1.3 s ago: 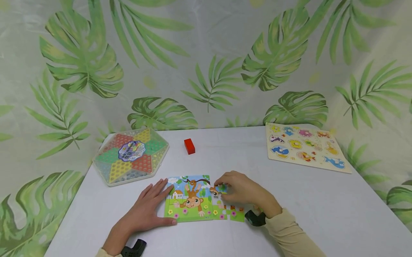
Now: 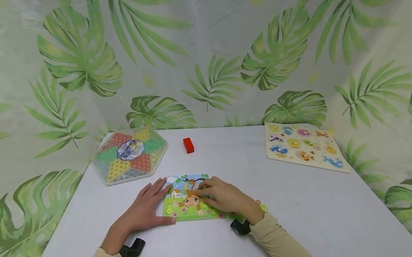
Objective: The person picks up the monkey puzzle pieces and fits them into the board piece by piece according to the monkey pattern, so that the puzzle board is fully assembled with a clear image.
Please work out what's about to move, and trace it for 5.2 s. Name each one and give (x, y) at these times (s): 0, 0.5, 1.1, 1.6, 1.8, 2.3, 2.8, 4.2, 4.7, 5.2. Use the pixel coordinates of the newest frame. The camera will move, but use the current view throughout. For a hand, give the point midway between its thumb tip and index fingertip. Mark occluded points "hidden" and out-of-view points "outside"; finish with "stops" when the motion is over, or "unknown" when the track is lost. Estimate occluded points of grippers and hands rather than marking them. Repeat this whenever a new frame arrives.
puzzle piece with yellow and pink flowers: (218, 213) (218, 213) (218, 213) (218, 213) (218, 213) (220, 209) (222, 209) (219, 207) (217, 207) (216, 205)
right hand: (201, 197) (202, 197) (209, 196) (217, 204) (218, 206) (222, 206) (223, 208) (222, 205) (220, 205) (218, 204)

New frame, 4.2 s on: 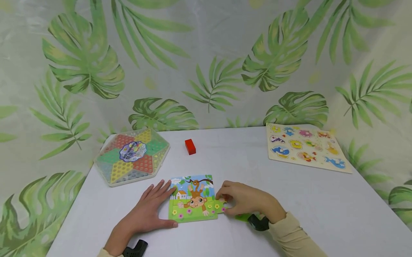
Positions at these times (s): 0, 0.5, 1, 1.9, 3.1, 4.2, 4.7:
puzzle piece with yellow and pink flowers: (221, 207) (219, 207) (218, 206) (199, 204) (180, 210) stops
right hand: (223, 206) (222, 206) (220, 204) (202, 202) (182, 211) stops

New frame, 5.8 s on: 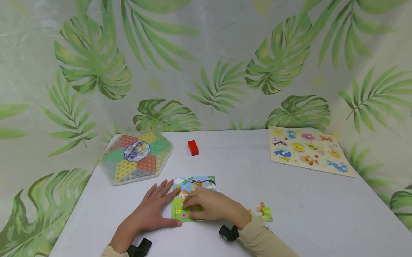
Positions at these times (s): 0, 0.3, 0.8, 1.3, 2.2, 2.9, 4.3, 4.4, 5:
puzzle piece with monkey chin and pink flower: (248, 211) (248, 211) (248, 211) (248, 211) (248, 211) (243, 212) (241, 210) (241, 210) (238, 208)
right hand: (190, 211) (194, 211) (207, 208) (219, 207) (234, 207) (243, 210) (242, 208) (242, 208) (239, 206)

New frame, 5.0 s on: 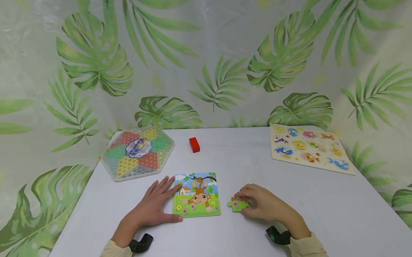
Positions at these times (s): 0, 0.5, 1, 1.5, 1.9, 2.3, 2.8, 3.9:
puzzle piece with monkey chin and pink flower: (239, 205) (233, 203) (229, 200) (224, 199) (215, 199) (209, 201) (201, 206) (197, 209)
right hand: (240, 203) (234, 202) (231, 201) (227, 199) (219, 198) (212, 200) (204, 206) (200, 209)

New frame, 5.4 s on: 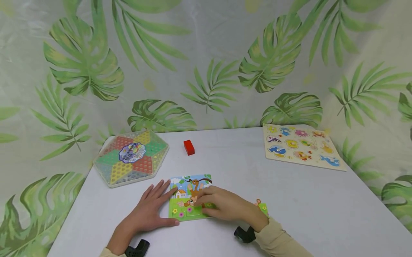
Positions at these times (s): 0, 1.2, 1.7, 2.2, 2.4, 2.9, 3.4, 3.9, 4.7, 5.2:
puzzle piece with monkey ear and arm: (262, 208) (262, 208) (262, 208) (262, 208) (262, 208) (261, 209) (260, 209) (259, 206) (244, 197) (236, 196)
right hand: (202, 208) (223, 203) (237, 201) (251, 203) (254, 205) (258, 207) (258, 206) (256, 204) (243, 197) (236, 195)

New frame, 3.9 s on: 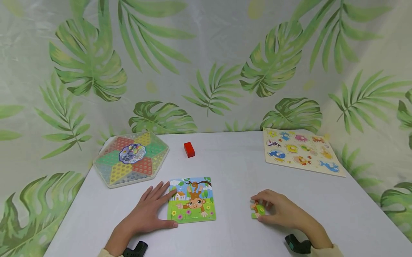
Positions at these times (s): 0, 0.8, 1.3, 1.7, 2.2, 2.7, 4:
puzzle piece with monkey ear and arm: (258, 209) (244, 200) (236, 198) (231, 199) (222, 201) (213, 205) (207, 209)
right hand: (256, 207) (242, 200) (235, 197) (230, 199) (222, 201) (213, 204) (205, 209)

